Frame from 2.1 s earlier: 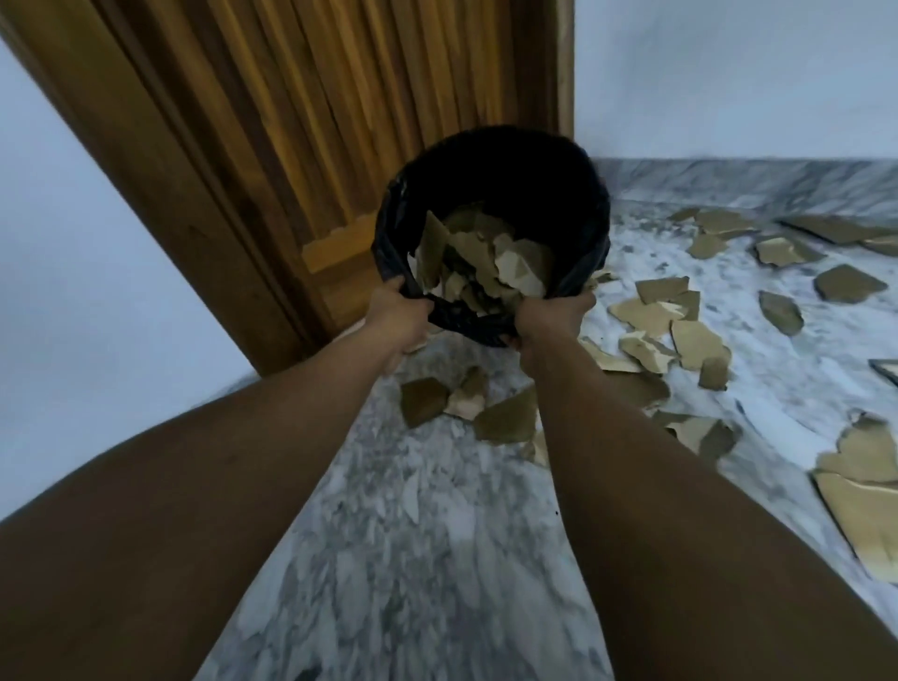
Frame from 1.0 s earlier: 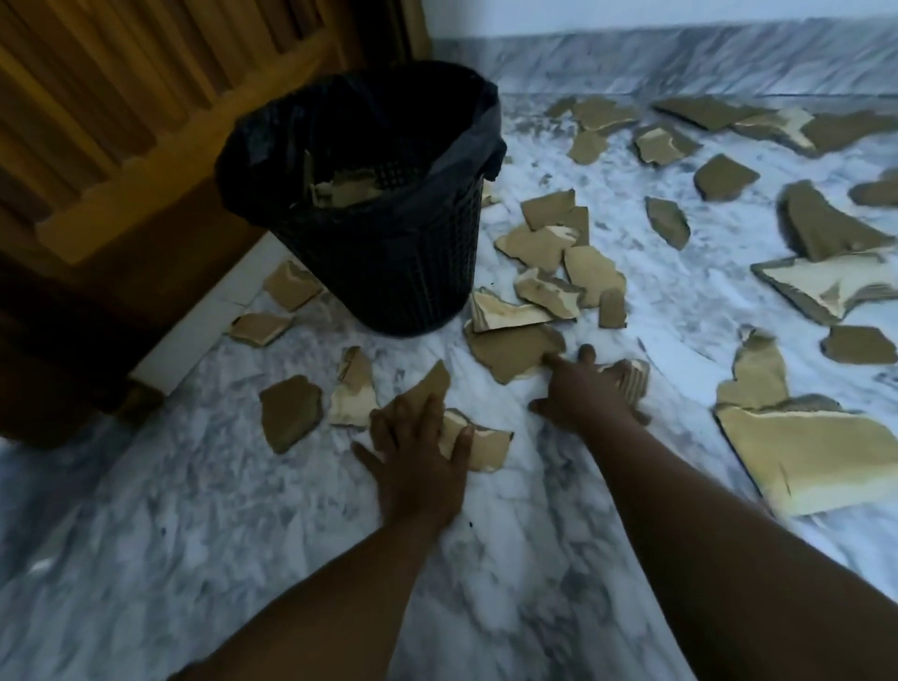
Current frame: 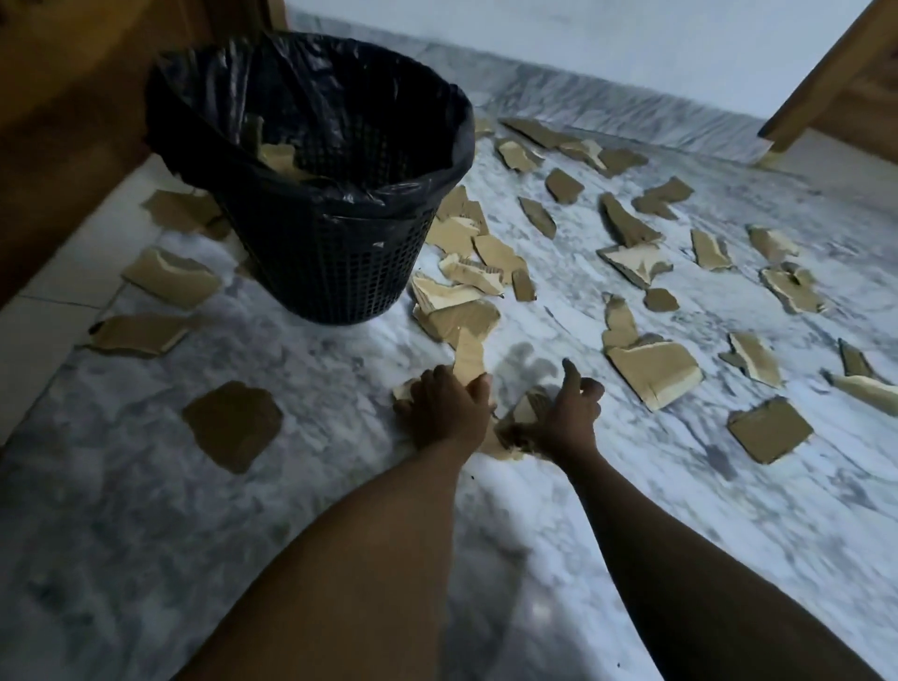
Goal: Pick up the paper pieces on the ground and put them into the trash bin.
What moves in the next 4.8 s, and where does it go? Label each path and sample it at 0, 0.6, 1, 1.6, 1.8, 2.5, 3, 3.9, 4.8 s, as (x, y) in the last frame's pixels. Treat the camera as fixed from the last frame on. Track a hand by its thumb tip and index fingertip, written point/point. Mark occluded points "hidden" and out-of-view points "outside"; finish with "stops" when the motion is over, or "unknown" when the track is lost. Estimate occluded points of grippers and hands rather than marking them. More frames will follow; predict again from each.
bunch of torn brown cardboard pieces: (463, 379) (477, 426) (446, 405) (257, 406) (258, 410) (400, 374) (472, 327) (465, 349) (220, 363)
bunch of torn cardboard pieces with black print: (530, 418) (538, 392) (506, 340) (445, 362) (469, 385) (464, 376) (533, 390) (475, 286) (366, 398)
left hand: (484, 379)/(450, 380) (500, 433)/(480, 402) (459, 421)/(430, 383) (289, 403)/(241, 394) (285, 414)/(209, 403) (414, 383)/(376, 344) (483, 327)/(452, 285) (470, 325)/(446, 310) (230, 372)/(192, 322)
right hand: (506, 430)/(563, 367) (544, 388)/(544, 382) (504, 345)/(508, 341) (457, 343)/(460, 340) (477, 378)/(481, 375) (461, 389)/(473, 356) (536, 384)/(549, 385) (471, 277)/(498, 270) (351, 384)/(382, 382)

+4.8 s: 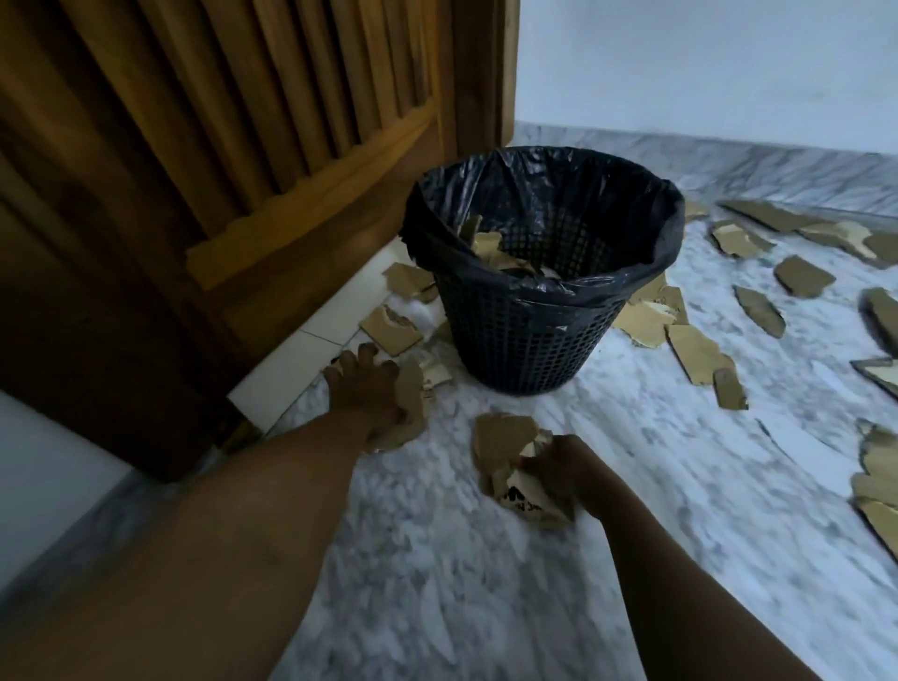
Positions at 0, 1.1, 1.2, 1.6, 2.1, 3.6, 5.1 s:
bunch of torn brown cardboard pieces: (404, 404) (397, 350) (399, 347) (411, 343) (442, 430) (725, 513) outside
bunch of torn cardboard pieces with black print: (519, 470) (510, 462) (508, 462) (502, 460) (510, 462) outside outside
left hand: (410, 415)/(393, 368) (399, 360)/(393, 341) (399, 352)/(388, 316) (413, 352)/(411, 336) (452, 445)/(439, 384) (766, 534)/(710, 508) outside
right hand: (507, 454)/(537, 459) (500, 451)/(526, 447) (500, 449)/(525, 444) (503, 453)/(525, 438) (507, 456)/(532, 451) outside outside

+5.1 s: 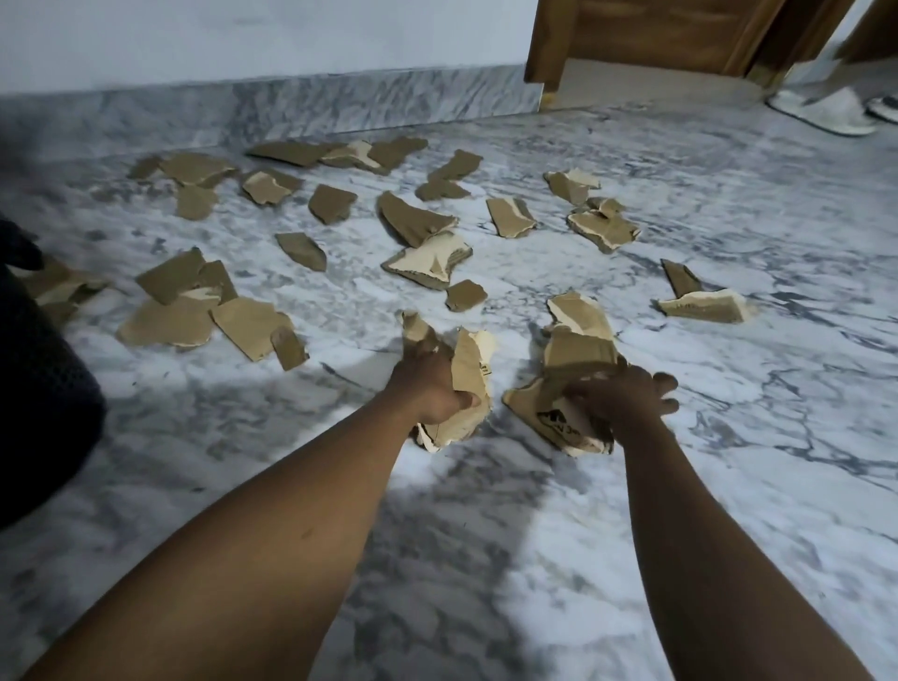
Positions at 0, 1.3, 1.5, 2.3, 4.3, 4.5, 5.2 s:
bunch of torn brown cardboard pieces: (456, 386) (358, 347) (309, 345) (267, 431) (117, 547) (112, 546) (96, 530)
bunch of torn cardboard pieces with black print: (568, 393) (507, 357) (440, 353) (360, 458) hidden (239, 410) (165, 560)
left hand: (481, 396)/(443, 346) (382, 352)/(344, 322) (337, 351)/(294, 338) (266, 439)/(249, 404) (88, 557)/(15, 507) (93, 556)/(8, 505) (77, 545)/outside
right hand: (553, 394)/(609, 389) (500, 345)/(522, 350) (427, 337)/(463, 338) (313, 468)/(366, 404) unknown

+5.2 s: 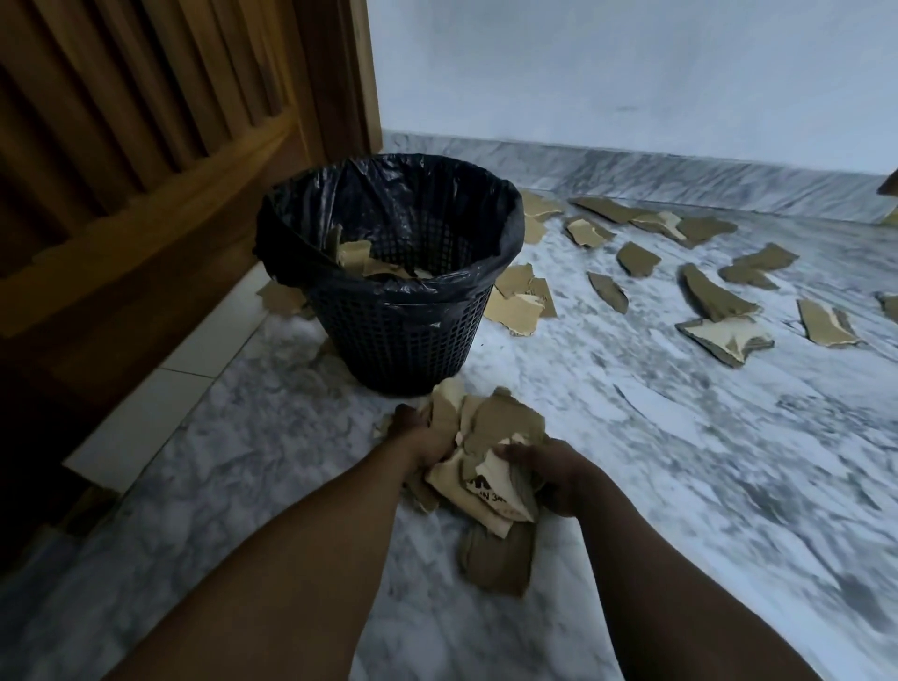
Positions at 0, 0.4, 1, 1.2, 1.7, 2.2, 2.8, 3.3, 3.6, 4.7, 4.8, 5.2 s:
black mesh trash bin with liner: (394, 271) (394, 271) (394, 271) (394, 271) (394, 271) (434, 229) (624, 72) (646, 72) (594, 59) (448, 132) stops
bunch of torn brown cardboard pieces: (438, 428) (597, 289) (318, 73) (365, 181) (364, 260) hidden hidden hidden hidden hidden hidden hidden
bunch of torn cardboard pieces with black print: (494, 470) (702, 322) (444, 30) (427, 81) (418, 250) hidden hidden hidden hidden hidden hidden hidden
left hand: (455, 432)/(402, 406) (614, 296)/(578, 274) (328, 68)/(256, 16) (365, 106)/(328, 70) (318, 221)/(255, 171) (351, 186)/(354, 188) (571, 54)/(551, 30) (566, 6)/(559, 24) (492, 33)/(501, 41) (394, 119)/(392, 123) (394, 124)/(394, 130) (383, 259)/(363, 246)
right hand: (488, 455)/(498, 455) (687, 280)/(678, 300) outside (462, 18)/(475, 16) (481, 233)/(524, 195) (536, 209)/(525, 223) (666, 142)/(684, 133) (697, 83)/(697, 83) (601, 78)/(612, 65) (452, 126)/(476, 114) (454, 135)/(474, 127) (410, 280)/(453, 276)

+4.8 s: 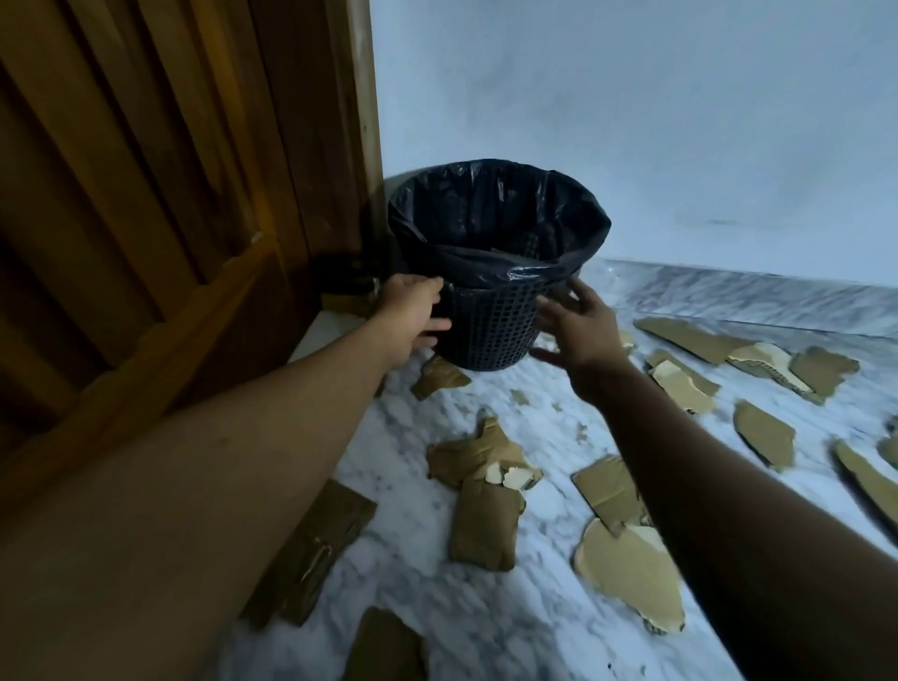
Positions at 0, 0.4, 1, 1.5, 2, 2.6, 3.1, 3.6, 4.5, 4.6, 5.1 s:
stack of torn tan cardboard pieces: (312, 550) (312, 550) (311, 534) (346, 520) (353, 524) (412, 430) (477, 460) (372, 442) (397, 355) (389, 369) (404, 429)
stack of torn dark brown cardboard pieces: (485, 524) (486, 518) (417, 620) (420, 633) (448, 622) (438, 625) (498, 607) (499, 476) (442, 429) (441, 427) (450, 489)
left hand: (437, 281)/(435, 286) (429, 510)/(387, 465) (324, 547)/(210, 561) (394, 534)/(315, 490) (378, 558)/(291, 504) (438, 454)/(380, 439) (487, 484)/(440, 441) (392, 450)/(358, 443) (414, 358)/(379, 360) (407, 366)/(379, 368) (393, 426)/(369, 406)
right hand: (538, 304)/(561, 282) (470, 527)/(529, 500) (392, 593)/(433, 578) (412, 608)/(434, 580) (424, 620)/(430, 593) (423, 631)/(432, 574) (480, 591)/(497, 546) (486, 447)/(504, 456) (434, 430)/(428, 371) (429, 438)/(430, 380) (444, 481)/(445, 455)

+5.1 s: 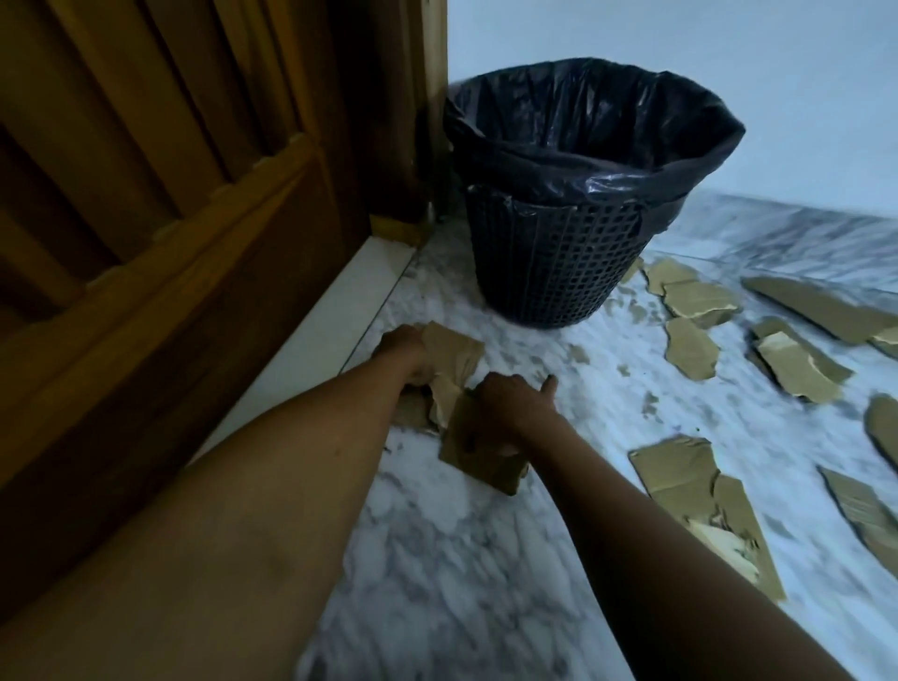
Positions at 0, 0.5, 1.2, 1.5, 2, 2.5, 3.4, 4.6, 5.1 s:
stack of torn tan cardboard pieces: (441, 372) (423, 444) (692, 564) (679, 551) (596, 506) (540, 444) (566, 483) (556, 66) (581, 148)
stack of torn dark brown cardboard pieces: (483, 444) (492, 533) (871, 577) (817, 561) (846, 545) (702, 577) (854, 547) (678, 13) (619, 144)
left hand: (428, 368)/(405, 343) (440, 451)/(409, 432) (703, 555)/(666, 504) (689, 551)/(646, 515) (600, 501)/(602, 503) (546, 433)/(541, 435) (584, 479)/(565, 471) (557, 39)/(566, 49) (543, 160)/(506, 147)
right hand: (475, 434)/(481, 407) (482, 511)/(494, 479) (827, 538)/(825, 544) (788, 523)/(772, 528) (821, 508)/(801, 508) (663, 554)/(701, 542) (831, 496)/(896, 512) outside (647, 177)/(651, 205)

